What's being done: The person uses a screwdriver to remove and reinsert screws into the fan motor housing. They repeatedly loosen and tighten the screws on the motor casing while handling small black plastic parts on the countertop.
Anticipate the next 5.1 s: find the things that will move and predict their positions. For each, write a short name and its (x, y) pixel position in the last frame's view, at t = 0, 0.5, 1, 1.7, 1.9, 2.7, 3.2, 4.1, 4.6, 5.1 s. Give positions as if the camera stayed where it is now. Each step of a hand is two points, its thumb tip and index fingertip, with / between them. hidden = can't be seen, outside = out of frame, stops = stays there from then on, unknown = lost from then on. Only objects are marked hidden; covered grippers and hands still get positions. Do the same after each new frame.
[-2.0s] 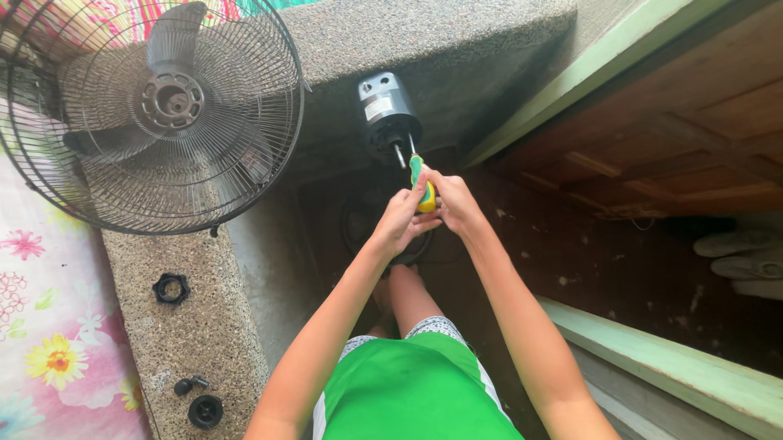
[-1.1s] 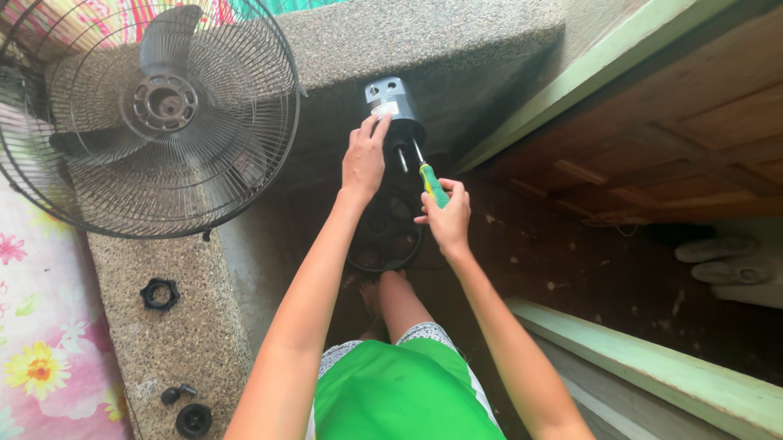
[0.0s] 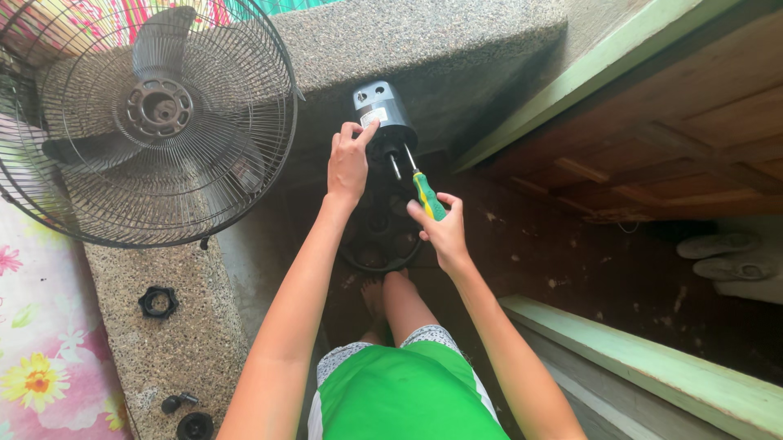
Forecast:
green and yellow screwdriver: (425, 191) (426, 185) (422, 189) (421, 203) (419, 193) (241, 373) (219, 381) (203, 341) (212, 355) (294, 341)
fan motor housing on stand: (383, 116) (383, 116) (383, 116) (383, 118) (383, 120) (408, 146) stops
round black blade cap: (194, 427) (194, 427) (194, 427) (194, 427) (194, 427) outside (233, 408) (222, 364) (230, 368) (230, 368)
left hand: (357, 148)/(378, 119) (356, 148)/(376, 120) (357, 150)/(377, 122) (360, 148)/(375, 128) (359, 158)/(365, 136) outside (223, 427)/(217, 415) (249, 399)/(253, 385) (234, 398)/(230, 398) (218, 355)/(208, 346)
right hand: (416, 203)/(436, 194) (425, 199)/(439, 197) (435, 192)/(424, 202) (418, 215)/(425, 207) (415, 207)/(423, 190) (259, 380)/(239, 360) (225, 410)/(230, 390) (210, 367)/(218, 348) (223, 375)/(216, 353) (307, 347)/(289, 335)

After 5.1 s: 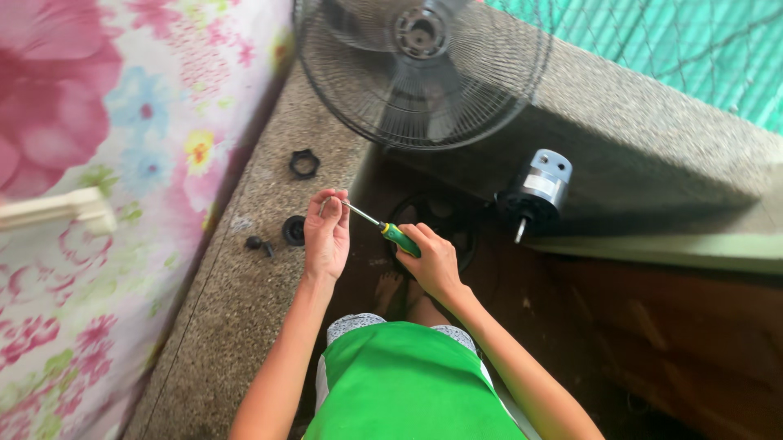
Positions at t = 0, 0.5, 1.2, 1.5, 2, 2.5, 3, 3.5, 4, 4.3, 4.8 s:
green and yellow screwdriver: (396, 237) (447, 236) (511, 263) (521, 265) (523, 264) (527, 237) (530, 227) (528, 220) (527, 218) (521, 218) (514, 212)
fan motor housing on stand: (541, 187) (541, 187) (541, 187) (541, 187) (557, 175) (570, 166) (573, 166) (576, 168) (583, 170) (590, 164) (590, 164)
small metal screw: (344, 200) (402, 194) (505, 207) (523, 203) (537, 212) (546, 192) (548, 184) (545, 182) hidden hidden hidden
left hand: (335, 204)/(329, 194) (404, 189)/(398, 177) (516, 218)/(523, 188) (517, 190)/(523, 186) (531, 181)/(528, 174) (542, 168)/(537, 163) (541, 167)/(534, 164) (538, 164)/(533, 160) (539, 167)/(535, 162) (541, 166)/(525, 173) (531, 196)/(516, 207)
right hand: (400, 250)/(398, 230) (452, 251)/(456, 230) (496, 272)/(500, 260) (504, 274)/(507, 268) (508, 271)/(510, 269) (513, 238)/(511, 240) (516, 229)/(515, 233) (523, 217)/(528, 227) (521, 220)/(515, 223) (515, 224)/(509, 227) (533, 216)/(517, 212)

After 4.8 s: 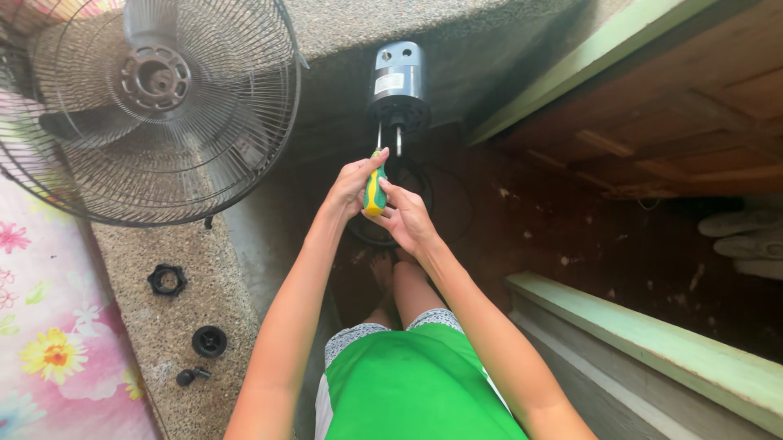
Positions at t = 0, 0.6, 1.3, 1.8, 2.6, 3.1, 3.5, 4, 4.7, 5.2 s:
green and yellow screwdriver: (376, 183) (387, 178) (387, 181) (386, 181) (389, 180) (392, 203) (399, 193) (426, 166) (418, 162) (426, 159)
fan motor housing on stand: (399, 86) (399, 86) (399, 86) (399, 86) (399, 86) (393, 106) (391, 97) (394, 92) stops
left hand: (382, 153)/(381, 170) (392, 160)/(395, 178) (390, 158)/(394, 172) (390, 157)/(392, 169) (386, 167)/(396, 175) (390, 108)/(350, 89) (392, 95)/(370, 114) (392, 86)/(376, 108) stops
right hand: (388, 181)/(375, 184) (384, 185)/(379, 186) (384, 184)/(380, 189) (380, 181)/(378, 186) (385, 186)/(381, 192) (391, 214)/(389, 216) (402, 198)/(397, 207) (422, 179)/(437, 166) (412, 178)/(430, 159) (436, 158)/(411, 168)

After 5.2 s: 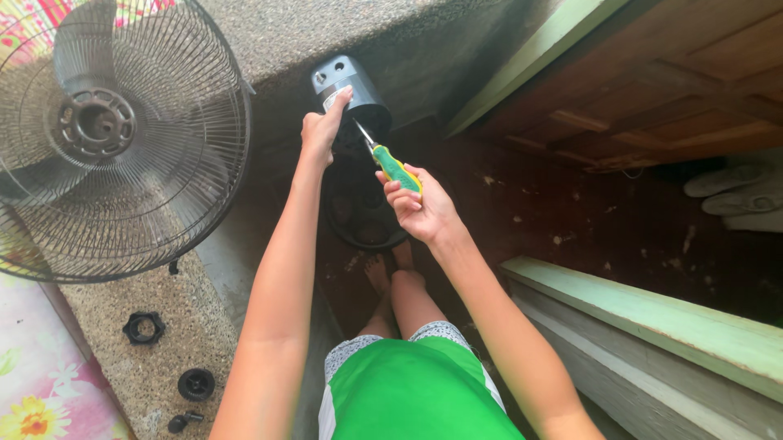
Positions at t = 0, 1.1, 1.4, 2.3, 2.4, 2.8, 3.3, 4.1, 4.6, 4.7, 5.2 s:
green and yellow screwdriver: (391, 165) (381, 179) (382, 183) (400, 181) (403, 182) (401, 183) (397, 184) (397, 201) (385, 205) stops
fan motor housing on stand: (350, 98) (347, 99) (348, 99) (345, 100) (346, 101) (345, 104) (344, 111) (341, 109) (346, 112) (349, 112) (359, 115)
left hand: (348, 94)/(342, 121) (347, 96)/(326, 118) (351, 100)/(315, 120) (351, 100)/(303, 118) (351, 100)/(302, 119) (348, 103)/(307, 123) (347, 106)/(304, 127) (339, 105)/(293, 122) (332, 105)/(292, 121) (334, 107)/(288, 122) (333, 103)/(318, 118)
right hand: (402, 163)/(378, 176) (379, 183)/(383, 188) (387, 185)/(383, 191) (393, 190)/(413, 193) (395, 190)/(416, 193) (393, 192)/(414, 190) (392, 198)/(410, 188) (390, 210)/(411, 209) (381, 218)/(400, 209) stops

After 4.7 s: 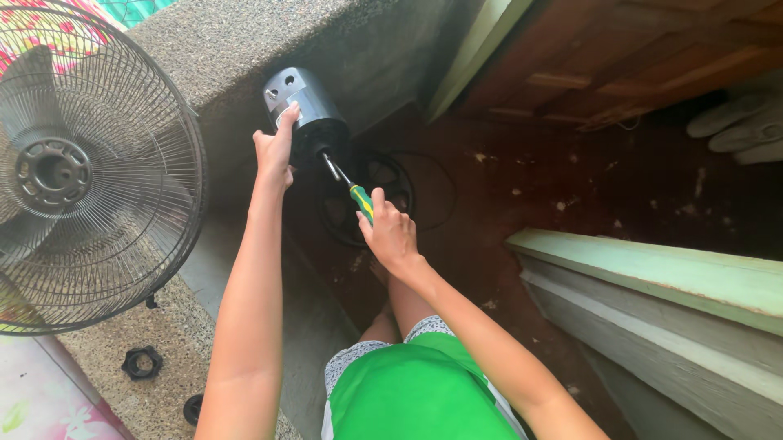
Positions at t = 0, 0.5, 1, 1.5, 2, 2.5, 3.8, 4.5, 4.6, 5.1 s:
green and yellow screwdriver: (362, 200) (364, 197) (356, 193) (352, 192) (354, 197) (355, 201) (333, 197) (342, 217) (356, 238) (403, 136)
fan motor housing on stand: (306, 111) (311, 113) (310, 115) (308, 115) (303, 117) (304, 113) (306, 115) (308, 119) (307, 118) (347, 156)
left hand: (296, 109)/(260, 132) (294, 106)/(286, 123) (295, 106)/(285, 125) (294, 107)/(285, 126) (291, 110)/(266, 130) (291, 108)/(256, 132) (295, 110)/(260, 136) (301, 116)/(258, 139) (301, 119)/(259, 140) (356, 163)/(303, 168)
right hand: (359, 214)/(376, 201) (360, 210)/(378, 199) (351, 207)/(370, 195) (350, 208)/(367, 196) (346, 201)/(366, 207) (348, 214)/(371, 203) (328, 201)/(349, 202) (341, 224)/(351, 229) (356, 246)/(370, 243) (392, 159)/(400, 150)

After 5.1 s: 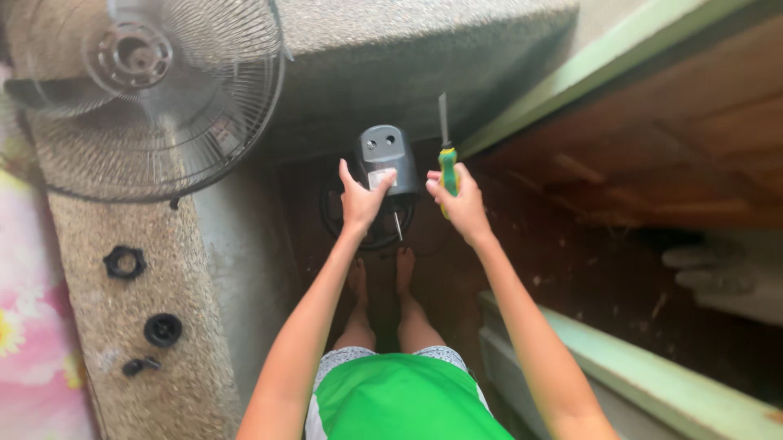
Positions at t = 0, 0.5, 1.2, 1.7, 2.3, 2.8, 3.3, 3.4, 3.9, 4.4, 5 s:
green and yellow screwdriver: (448, 165) (416, 151) (250, 253) (143, 343) (152, 340) (284, 226) (473, 137) (478, 130) (433, 92) (420, 88) (423, 103)
fan motor housing on stand: (387, 163) (383, 149) (386, 189) stops
small black plastic stem knob: (152, 363) (152, 363) (152, 363) (154, 372) (136, 387) (242, 229) (394, 144) (395, 145) (384, 163) (381, 163) (383, 155)
left hand: (393, 173)/(339, 158) (384, 166)/(346, 161) (156, 296)/(170, 289) (149, 378)/(127, 380) (126, 397)/(109, 396) (240, 236)/(224, 235) (404, 143)/(397, 131) (407, 142)/(399, 131) (390, 161)/(390, 149) (393, 159)/(391, 148) (385, 153)/(384, 139)
right hand: (430, 182)/(439, 176) (404, 166)/(417, 158) (248, 272)/(253, 254) (146, 362)/(151, 343) (154, 356)/(154, 337) (291, 241)/(283, 212) (483, 152)/(484, 124) (486, 142)/(493, 116) (420, 101)/(432, 68) (408, 97)/(420, 65) (412, 108)/(426, 82)

